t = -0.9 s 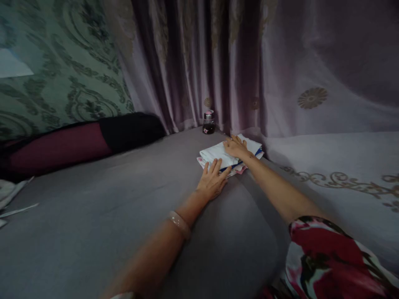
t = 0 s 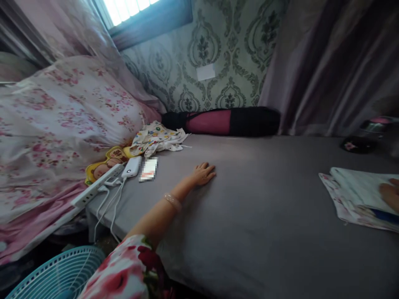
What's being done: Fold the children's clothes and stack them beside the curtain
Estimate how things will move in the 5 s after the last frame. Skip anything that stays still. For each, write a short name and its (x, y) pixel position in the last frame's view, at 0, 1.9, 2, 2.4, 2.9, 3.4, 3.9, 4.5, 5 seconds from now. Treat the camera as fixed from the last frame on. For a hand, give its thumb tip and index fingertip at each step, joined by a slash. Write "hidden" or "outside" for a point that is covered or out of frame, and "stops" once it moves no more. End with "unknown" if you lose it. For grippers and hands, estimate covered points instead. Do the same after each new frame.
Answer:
white baby shirt with colorful print: (153, 133) hidden (147, 133) (152, 130) (196, 139) (211, 151) (226, 155) (243, 172) (242, 173)

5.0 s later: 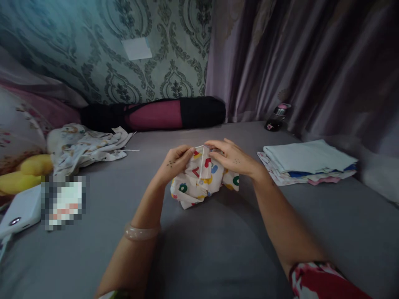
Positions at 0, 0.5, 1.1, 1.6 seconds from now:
white baby shirt with colorful print: (202, 176) (212, 164) (216, 160) (203, 160)
left hand: (196, 151)/(196, 158) (188, 149)/(186, 150) (196, 159)/(190, 162) (175, 149)/(171, 149)
right hand: (211, 153)/(202, 146) (226, 139)/(222, 143) (232, 134)/(229, 137) (222, 139)/(218, 141)

